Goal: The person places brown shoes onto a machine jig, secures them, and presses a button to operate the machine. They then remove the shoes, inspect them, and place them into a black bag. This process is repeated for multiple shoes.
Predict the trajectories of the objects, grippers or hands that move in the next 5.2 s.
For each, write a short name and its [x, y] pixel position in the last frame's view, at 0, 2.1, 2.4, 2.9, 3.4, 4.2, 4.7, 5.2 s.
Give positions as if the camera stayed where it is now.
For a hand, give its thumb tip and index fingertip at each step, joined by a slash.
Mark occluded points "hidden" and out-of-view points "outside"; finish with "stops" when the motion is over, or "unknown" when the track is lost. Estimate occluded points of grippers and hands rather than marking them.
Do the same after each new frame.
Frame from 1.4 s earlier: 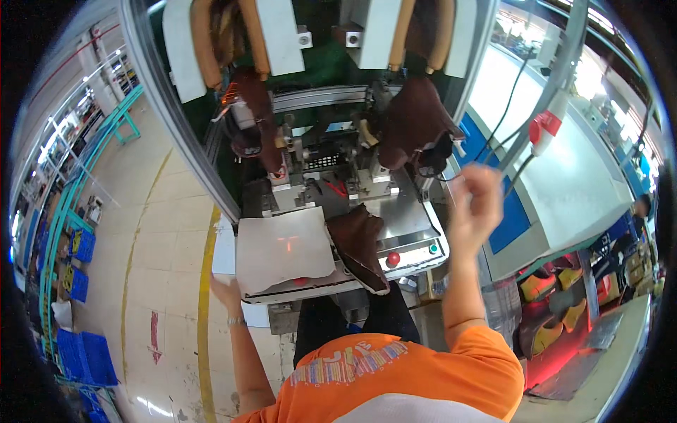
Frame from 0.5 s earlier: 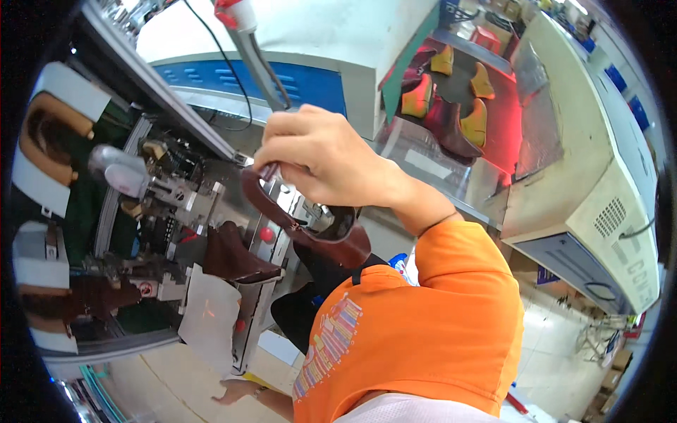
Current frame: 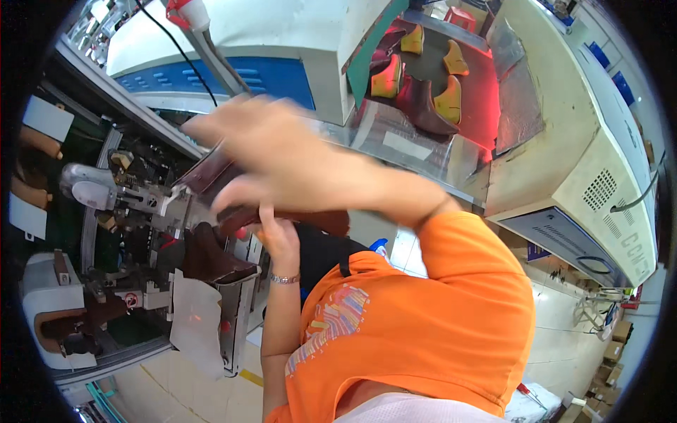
brown leather boot upper: [259, 201] [426, 55] stops
brown leather boot upper: [214, 257] [214, 257] [212, 254] [197, 256] [190, 285] stops
brown leather boot upper: hidden [421, 94] [335, 134] [160, 345] [126, 237] [101, 179] [87, 192] [88, 187]
left hand: [265, 197]/[263, 184] [244, 289]/[239, 283] [205, 261]/[207, 260] [159, 378]/[145, 359] [119, 273]/[123, 255] [84, 211]/[85, 200] [137, 202]/[104, 189] [165, 194]/[129, 177]
right hand: [234, 186]/[225, 126] [440, 90]/[434, 90] [359, 93]/[345, 90] [235, 282]/[224, 272] [154, 182]/[153, 187] [108, 130]/[104, 139] [164, 177]/[158, 190] [165, 197]/[158, 191]

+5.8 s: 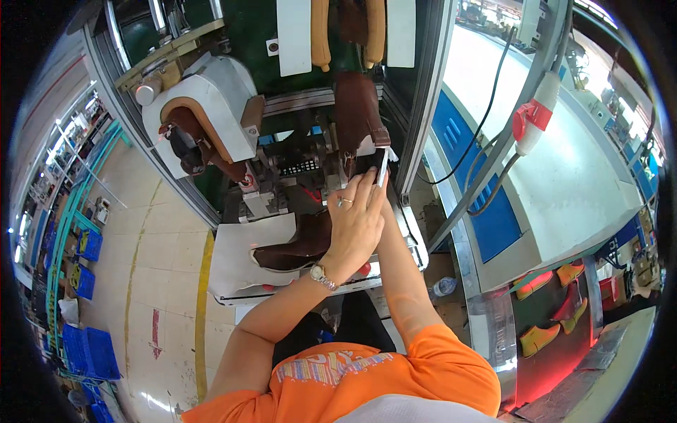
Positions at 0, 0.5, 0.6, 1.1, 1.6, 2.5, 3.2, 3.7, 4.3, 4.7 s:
brown leather boot upper: [201, 148] [201, 148] [201, 148] [201, 148] [201, 148] [201, 148] [172, 151] [338, 262] [502, 326] [507, 312]
brown leather boot upper: [360, 125] [362, 120] [363, 121] [352, 125] [357, 108] stops
left hand: [377, 210]/[383, 173] [369, 209]/[380, 175] [368, 210]/[380, 176] [358, 221]/[371, 191] [260, 251]/[256, 234] [226, 256]/[211, 237] [204, 243]/[193, 228] [294, 249]/[311, 232] [444, 304]/[447, 307] [356, 300]/[363, 294]
right hand: [349, 185]/[359, 178] [372, 160]/[361, 159] [371, 162]/[361, 161] [382, 178]/[381, 177] [414, 252]/[430, 235] [232, 113]/[222, 100] [181, 117]/[169, 112] [398, 174]/[412, 150] [525, 331]/[526, 321] [507, 295]/[513, 285]

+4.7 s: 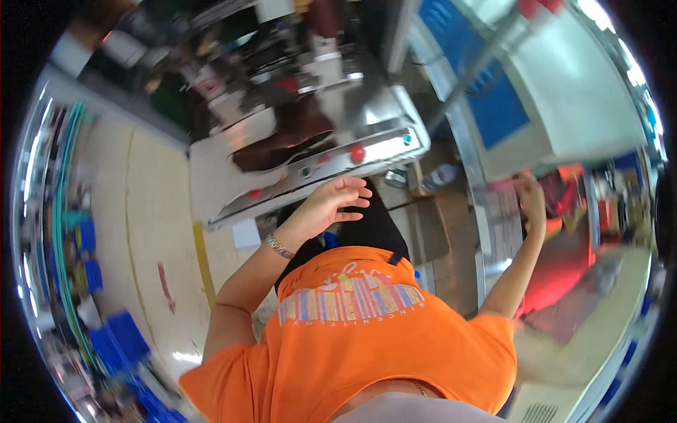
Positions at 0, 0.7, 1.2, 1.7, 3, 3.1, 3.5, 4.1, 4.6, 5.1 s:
brown leather boot upper: [518, 201] [536, 188] stops
brown leather boot upper: [288, 134] [262, 128] [170, 127] [151, 58] [143, 48] [144, 47] [147, 59] [160, 44] [145, 42] [150, 47]
left hand: [353, 192]/[360, 184] [187, 204]/[187, 196] [137, 118]/[146, 104] [123, 50]/[131, 44] [156, 93]/[147, 69] [157, 95]/[147, 70] [130, 105]/[130, 83] [159, 109]/[153, 84] [119, 78]/[104, 68] [103, 69]/[95, 63]
right hand: [515, 183]/[519, 173] [295, 121]/[287, 117] [204, 65]/[205, 62] [173, 14]/[170, 11] [215, 71]/[198, 75] [212, 68]/[195, 72] [223, 72]/[210, 75] [225, 65]/[212, 68] stops

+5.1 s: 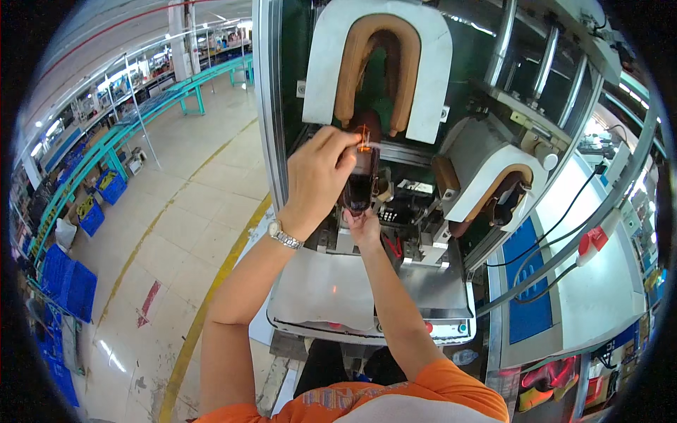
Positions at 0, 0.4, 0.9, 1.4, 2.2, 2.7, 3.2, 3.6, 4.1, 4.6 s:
brown leather boot upper: [362, 159] [361, 158] [365, 157] [363, 153] [333, 165] stops
brown leather boot upper: [497, 203] [497, 203] [497, 203] [497, 203] [497, 217] [461, 387] [444, 359] [492, 410] [561, 406] [558, 404]
left hand: [348, 152]/[350, 140] [350, 213]/[352, 199] [352, 218]/[359, 203] [349, 219]/[356, 200] [273, 307]/[258, 306] [407, 392]/[411, 348] [458, 358]/[466, 362] [446, 394]/[447, 390] [351, 368]/[354, 370] [296, 388]/[296, 385]
right hand: [369, 203]/[361, 196] [366, 203]/[356, 198] [368, 204]/[360, 199] [369, 212]/[361, 211] [529, 242]/[534, 229] [508, 324]/[514, 319] [478, 408]/[490, 393] [515, 413]/[518, 410] [566, 409]/[565, 415] outside

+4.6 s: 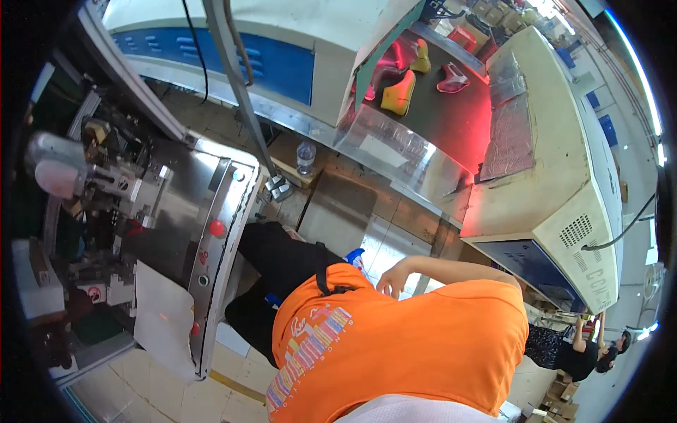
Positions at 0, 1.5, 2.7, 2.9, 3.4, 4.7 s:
black waist bag: hidden [335, 295] [381, 288] [380, 288] [337, 284] [315, 302]
left hand: [281, 351]/[279, 349] [324, 305]/[319, 289] [255, 378]/[258, 379] [288, 393]/[289, 393] [301, 395]/[302, 393] [293, 285]/[311, 268]
right hand: [391, 296]/[381, 296] [350, 300]/[348, 290] [339, 256]/[339, 246] [301, 272]/[298, 255] [264, 400]/[253, 388] [367, 287]/[366, 288]

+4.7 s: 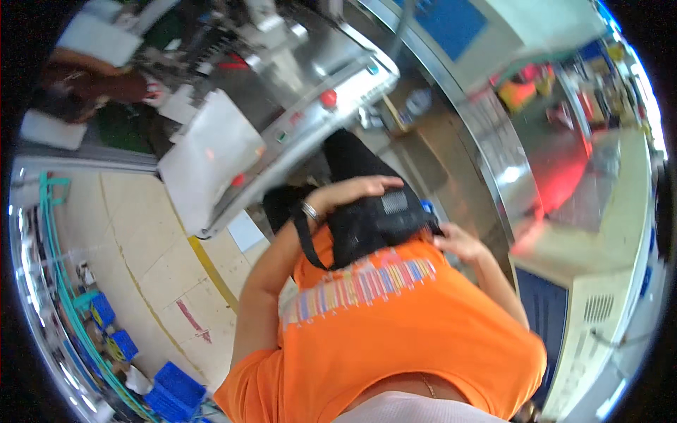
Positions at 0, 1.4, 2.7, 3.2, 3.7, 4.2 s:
brown leather boot upper: [90, 90] [90, 90] [100, 64] [235, 88] [340, 82] [576, 103]
black waist bag: [376, 220] [223, 148] [211, 149] stops
left hand: [384, 182]/[400, 182] [195, 150]/[198, 141] [163, 208]/[154, 199] [116, 153]/[122, 103] [347, 113]/[312, 60] [176, 114]/[162, 77]
right hand: [436, 231]/[429, 234] [218, 104]/[233, 113] unknown

